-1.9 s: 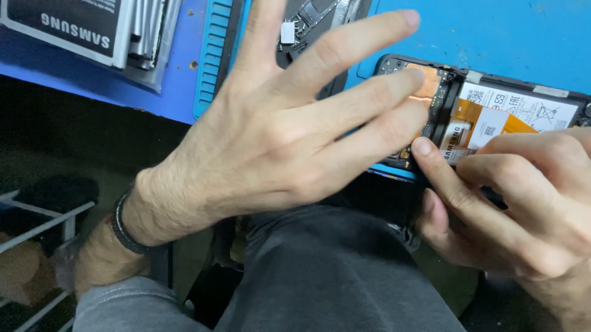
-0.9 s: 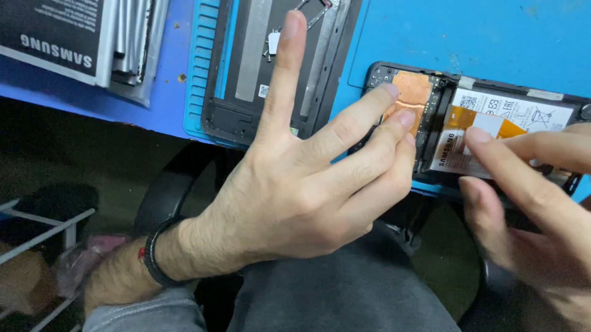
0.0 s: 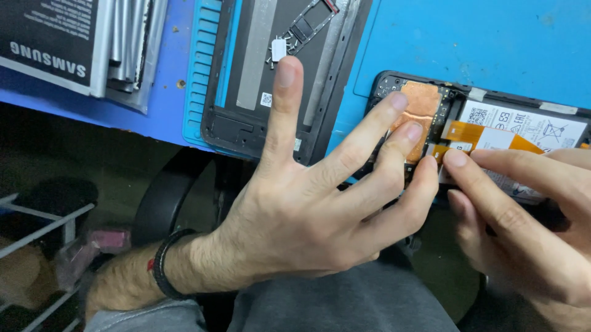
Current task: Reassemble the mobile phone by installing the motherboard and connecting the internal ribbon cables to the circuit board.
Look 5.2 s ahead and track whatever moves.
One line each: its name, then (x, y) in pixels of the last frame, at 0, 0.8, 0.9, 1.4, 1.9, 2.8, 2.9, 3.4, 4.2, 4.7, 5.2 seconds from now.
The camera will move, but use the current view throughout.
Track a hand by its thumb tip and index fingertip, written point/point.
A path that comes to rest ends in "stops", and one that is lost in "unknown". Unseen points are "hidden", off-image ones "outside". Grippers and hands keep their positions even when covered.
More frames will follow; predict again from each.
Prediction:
left hand: (420, 171)/(427, 155) (420, 170)/(425, 152) (420, 173)/(426, 151) (418, 166)/(426, 149) (422, 166)/(429, 144) (422, 156)/(428, 136) (422, 171)/(432, 135) (416, 193)/(433, 150) (429, 177)/(432, 134) (423, 193)/(436, 146) (427, 185)/(443, 140)
right hand: (462, 199)/(451, 155) (466, 193)/(452, 154) (466, 193)/(453, 155) (466, 193)/(453, 154) (465, 190)/(453, 154) (468, 187)/(455, 152) (468, 182)/(451, 148) (471, 171)/(456, 140) (466, 169)/(456, 142) (471, 163)/(468, 128) (460, 188)/(450, 148)

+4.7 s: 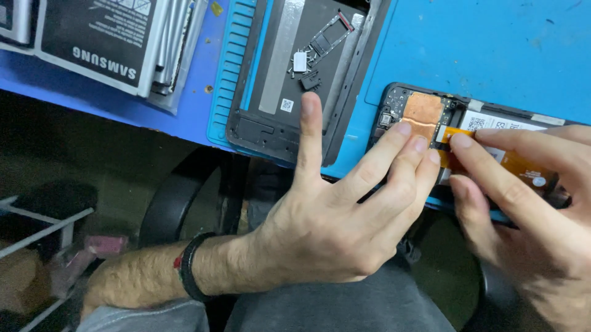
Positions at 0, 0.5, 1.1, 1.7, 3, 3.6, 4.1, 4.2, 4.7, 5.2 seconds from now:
left hand: (420, 194)/(432, 152) (424, 186)/(438, 146) (424, 169)/(429, 145) (414, 159)/(430, 140) (429, 173)/(444, 140) (426, 171)/(444, 140) (433, 182)/(442, 141) (430, 184)/(443, 141) (429, 183)/(447, 140) (431, 175)/(447, 140)
right hand: (464, 169)/(461, 137) (454, 192)/(445, 155) (452, 186)/(447, 157) (455, 180)/(447, 151) (500, 149)/(477, 123) (469, 169)/(492, 141) (488, 149)/(479, 113) (477, 149)/(467, 120) (480, 139)/(468, 119) (481, 151)/(460, 127)

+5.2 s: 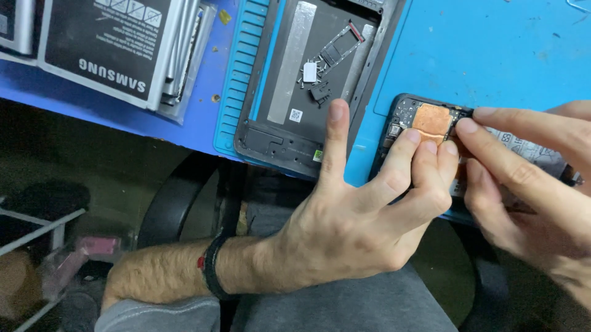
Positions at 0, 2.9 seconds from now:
left hand: (432, 173)/(448, 138) (397, 198)/(427, 112)
right hand: (480, 148)/(460, 124) outside

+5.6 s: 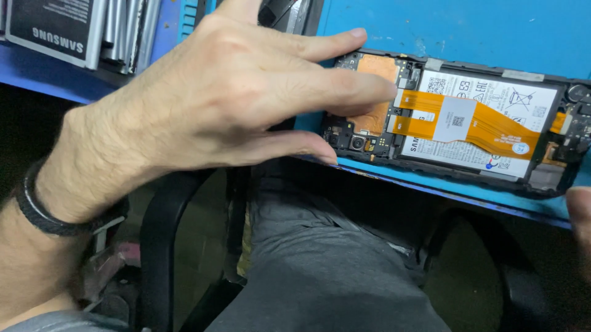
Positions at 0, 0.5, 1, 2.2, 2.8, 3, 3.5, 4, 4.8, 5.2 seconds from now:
opened Samsung phone with motherboard and orange ribbon cable: (457, 120) (457, 120) (457, 120) (522, 128) (516, 142) (445, 115) (437, 141) (423, 172) (539, 163) (504, 159)
left hand: (342, 146)/(373, 90) (386, 145)/(447, 124) (390, 144)/(446, 152) (393, 147)/(443, 153) unknown

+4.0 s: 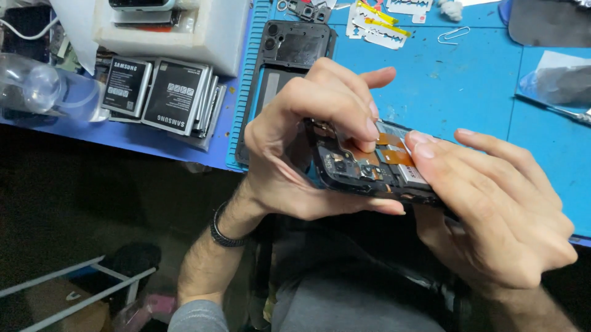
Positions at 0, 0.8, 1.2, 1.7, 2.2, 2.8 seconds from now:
opened Samsung phone with motherboard and orange ribbon cable: (395, 168) (434, 153) (432, 164) (433, 164) (442, 155) (436, 102)
left hand: (394, 216)/(364, 131) (470, 196)/(438, 62) (439, 210)/(367, 134) (459, 201)/(382, 98) (477, 199)/(389, 96) (483, 110)/(468, 29)
right hand: (422, 178)/(422, 158) (471, 195)/(454, 148) (436, 205)/(415, 151) (445, 199)/(419, 150) (470, 194)/(438, 138) (531, 139)/(469, 93)

